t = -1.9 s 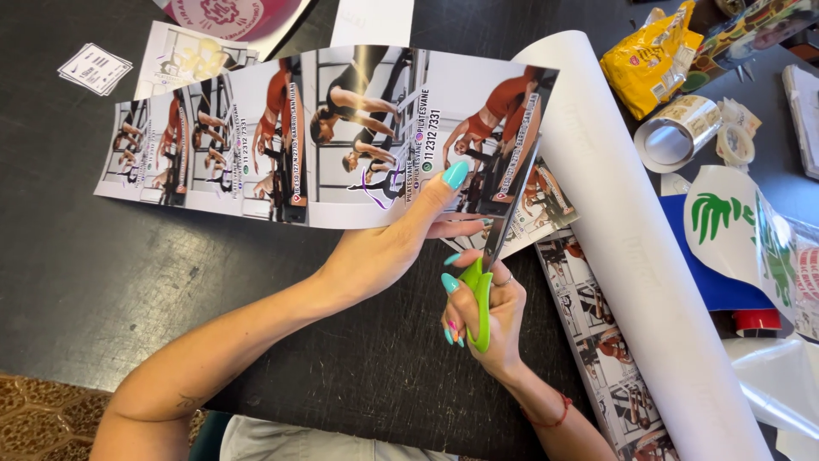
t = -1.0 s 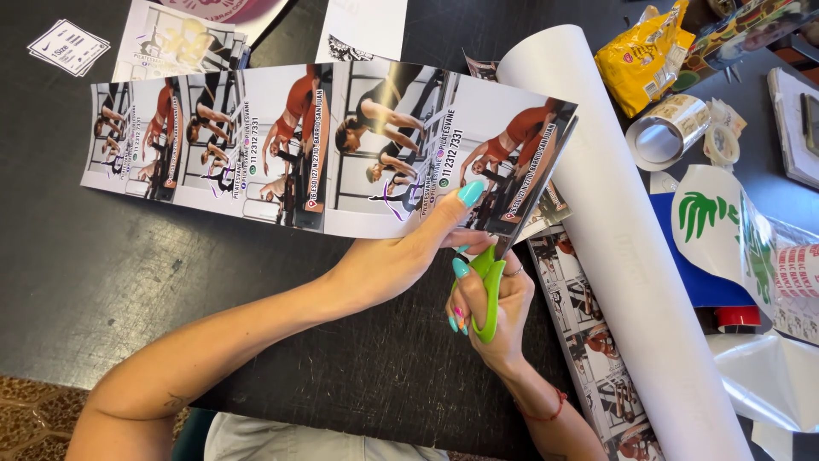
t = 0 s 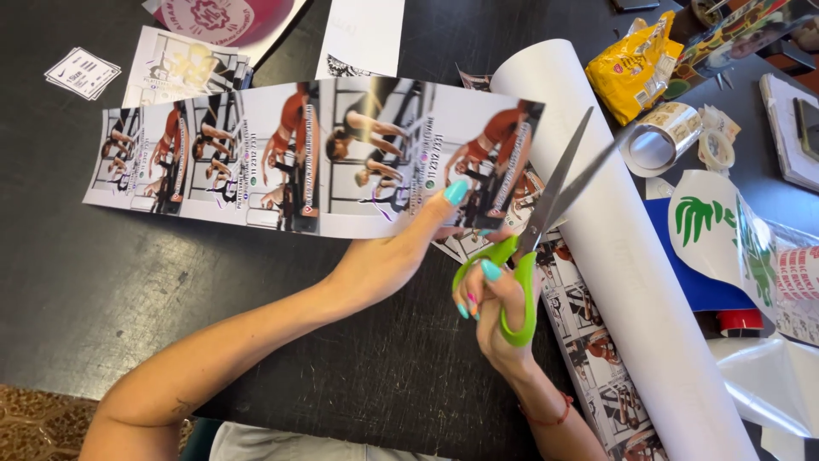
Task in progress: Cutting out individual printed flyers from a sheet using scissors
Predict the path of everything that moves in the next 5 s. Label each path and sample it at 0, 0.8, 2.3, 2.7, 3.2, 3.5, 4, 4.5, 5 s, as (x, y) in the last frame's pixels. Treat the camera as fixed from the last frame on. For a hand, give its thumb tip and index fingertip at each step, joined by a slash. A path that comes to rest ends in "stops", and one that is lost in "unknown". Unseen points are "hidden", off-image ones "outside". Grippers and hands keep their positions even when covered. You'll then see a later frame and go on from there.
green-handled scissors: (529, 239) (790, 98) (536, 296) (539, 294) (536, 291) (536, 290) (539, 291) (555, 296) (591, 215)
strip of printed flyers: (317, 160) (433, 207) (439, 245) (439, 247) (435, 245) (433, 243) (433, 243) (372, 185) (446, 237)
left hand: (453, 200)/(460, 164) (434, 210)/(419, 67) (404, 222)/(467, 168) (404, 222)/(472, 169) (406, 225)/(465, 169) (399, 223)/(467, 169) (402, 225)/(468, 168) (340, 160)/(393, 78) (407, 222)/(473, 156)
right hand: (488, 268)/(492, 234) (645, 137)/(739, 76) (554, 349)/(514, 293) (557, 345)/(516, 291) (555, 344)/(516, 291) (553, 344)/(517, 289) (555, 344)/(519, 289) (537, 327)/(523, 299) (535, 241)/(548, 196)

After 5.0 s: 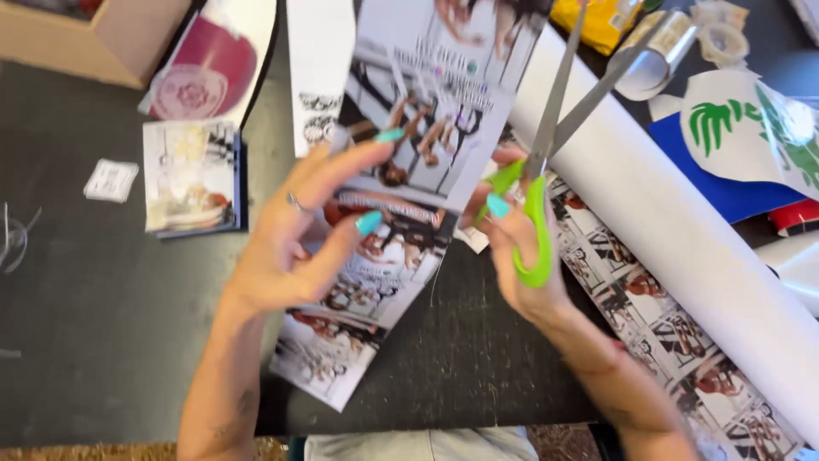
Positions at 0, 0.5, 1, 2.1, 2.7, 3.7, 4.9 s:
green-handled scissors: (535, 169) (509, 127) (434, 156) (437, 154) (434, 151) (434, 161) (545, 286)
strip of printed flyers: (394, 230) (417, 247) (378, 243) (380, 243) (381, 243) (381, 244) (411, 262)
left hand: (362, 227)/(388, 157) (386, 186)/(385, 132) (342, 155)/(346, 93) (344, 173)/(357, 99) (343, 176)/(358, 101) (342, 176)/(357, 102) (378, 242)/(438, 195)
right hand: (491, 208)/(494, 164) (452, 172)/(475, 124) (408, 205)/(410, 156) (413, 193)/(403, 187) (398, 208)/(405, 166) (399, 213)/(401, 173) (562, 331)/(518, 292)

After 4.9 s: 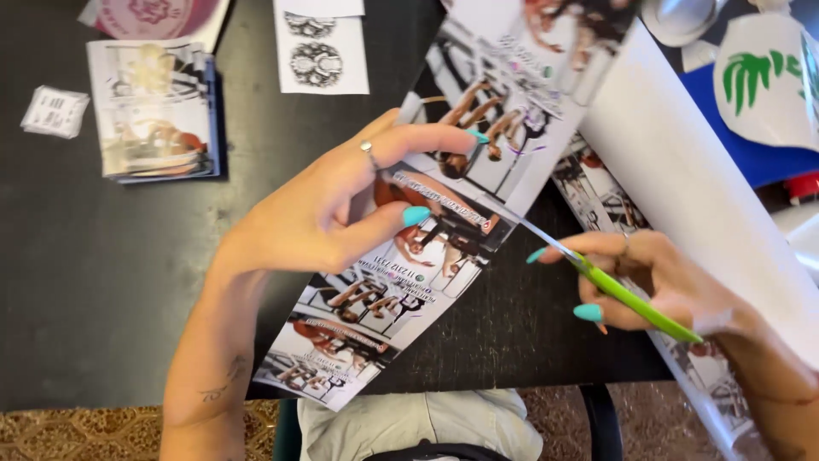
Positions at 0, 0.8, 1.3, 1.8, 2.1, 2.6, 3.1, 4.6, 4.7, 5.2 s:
green-handled scissors: (573, 257) (564, 252) (563, 249) (562, 247) (559, 247) (557, 244) (562, 239) (539, 219) (540, 220) (552, 215)
strip of printed flyers: (433, 233) (435, 237) (435, 235) (434, 234) (428, 234) (421, 234) (412, 237) (397, 239) (353, 292) (338, 286)
single printed flyer: hidden hidden hidden hidden hidden hidden hidden hidden (532, 53) (476, 50)
left hand: (392, 207)/(470, 150) (401, 214)/(469, 151) (402, 213)/(467, 149) (403, 210)/(463, 147) (396, 210)/(467, 149) (383, 213)/(467, 150) (380, 216)/(456, 147) (376, 187)/(440, 126) (388, 190)/(443, 131) (352, 174)/(415, 99)
right hand: (589, 308)/(541, 262) (579, 306)/(538, 265) (576, 303)/(537, 263) (573, 300)/(535, 266) (579, 297)/(539, 259) (576, 287)/(541, 260) (574, 277)/(546, 263) (550, 253)/(523, 241) (549, 256)/(516, 234) (557, 256)/(534, 240)

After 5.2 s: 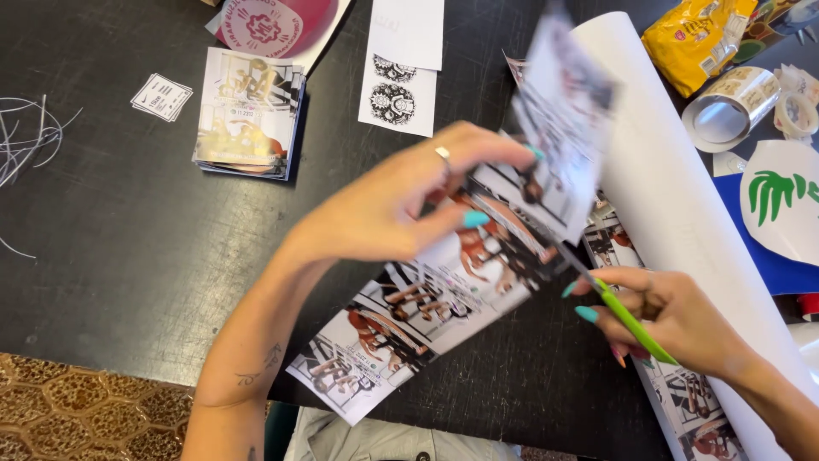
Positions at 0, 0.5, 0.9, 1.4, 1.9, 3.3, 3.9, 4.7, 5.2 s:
green-handled scissors: (592, 280) (636, 186) (614, 173) (602, 167) (646, 167) (499, 219) stops
strip of printed flyers: (422, 301) (401, 271) (399, 250) (414, 215) (484, 128) (394, 109) (395, 104) (381, 98) (382, 98)
single printed flyer: (563, 128) (539, 128) (536, 170) (511, 188) (481, 210) stops
left hand: (453, 208)/(529, 161) (424, 193)/(504, 164) (426, 176)/(486, 122) (571, 241)/(540, 236) (541, 203)/(523, 159) (482, 150)/(479, 127) (485, 150)/(480, 129) (488, 149)/(487, 126) (488, 152)/(494, 142)
right hand: (592, 319)/(571, 300) (568, 220)/(611, 180) (553, 191)/(584, 174) (535, 187)/(574, 175) (576, 176)/(610, 166) (464, 249)/(464, 219) (466, 250)/(465, 221) (463, 246)/(467, 234) (461, 244)/(468, 236)

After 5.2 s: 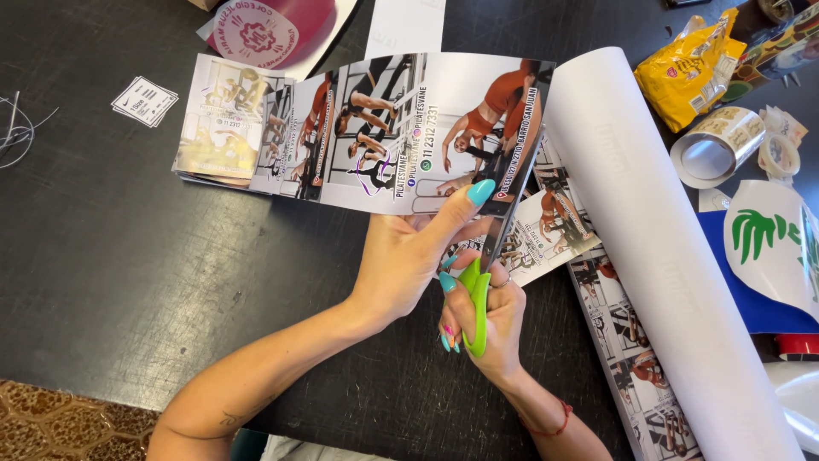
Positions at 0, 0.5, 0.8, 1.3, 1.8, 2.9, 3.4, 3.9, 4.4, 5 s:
green-handled scissors: (486, 262) (509, 255) (510, 240) (553, 236) (553, 236) (547, 235) (547, 235) (471, 227) (513, 176) (430, 271)
strip of printed flyers: (371, 132) (388, 78) (368, 104) (390, 139) (384, 146) (384, 142) (380, 132) (273, 83) (234, 178) (281, 191)
left hand: (478, 196)/(486, 183) (425, 150)/(431, 130) (436, 159)/(442, 148) (455, 192)/(467, 175) (450, 192)/(454, 169) (449, 191)/(459, 174) (447, 182)/(457, 159) (387, 126)/(387, 108) (406, 216)/(401, 206) (379, 211)/(399, 201)
right hand: (447, 279)/(454, 271) (464, 272)/(476, 258) (465, 265)/(478, 246) (505, 252)/(514, 248) (502, 246)/(514, 245) (505, 245)/(514, 236) (501, 245)/(509, 239) (500, 251)/(420, 249) (444, 212)/(478, 180) (403, 306)/(402, 274)

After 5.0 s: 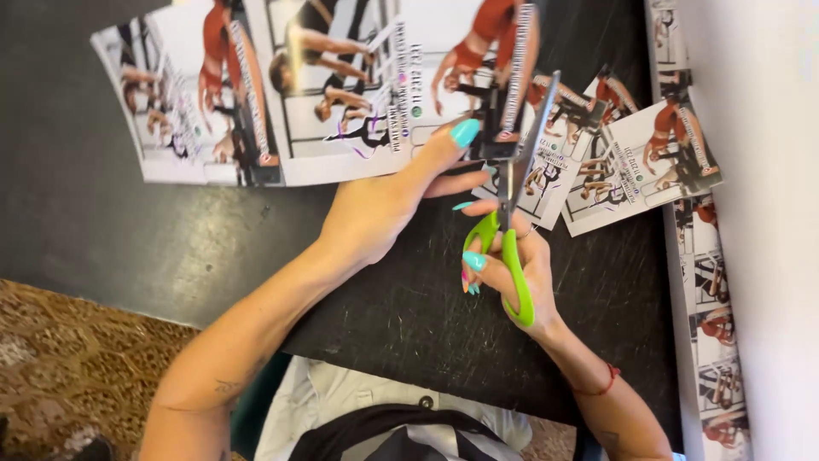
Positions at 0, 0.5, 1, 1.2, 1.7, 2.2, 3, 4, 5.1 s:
green-handled scissors: (504, 215) (504, 215) (504, 214) (506, 214) (511, 215) (510, 212) (509, 191) (502, 195) (497, 193)
strip of printed flyers: (314, 90) (308, 95) (306, 97) (302, 98) (313, 92) (314, 89) (287, 87) (274, 96) (270, 97)
left hand: (462, 134)/(480, 116) (452, 132)/(476, 111) (448, 137)/(468, 107) (451, 130)/(474, 103) (451, 141)/(478, 112) (449, 141)/(479, 113) (446, 122)/(446, 96) (453, 127)/(431, 75) (446, 131)/(427, 81)
right hand: (466, 257)/(466, 214) (465, 244)/(467, 217) (463, 236)/(467, 218) (464, 235)/(467, 219) (468, 240)/(472, 214) (468, 232)/(475, 221) (469, 235)/(462, 192) (461, 231)/(461, 200) (455, 223)/(462, 200)

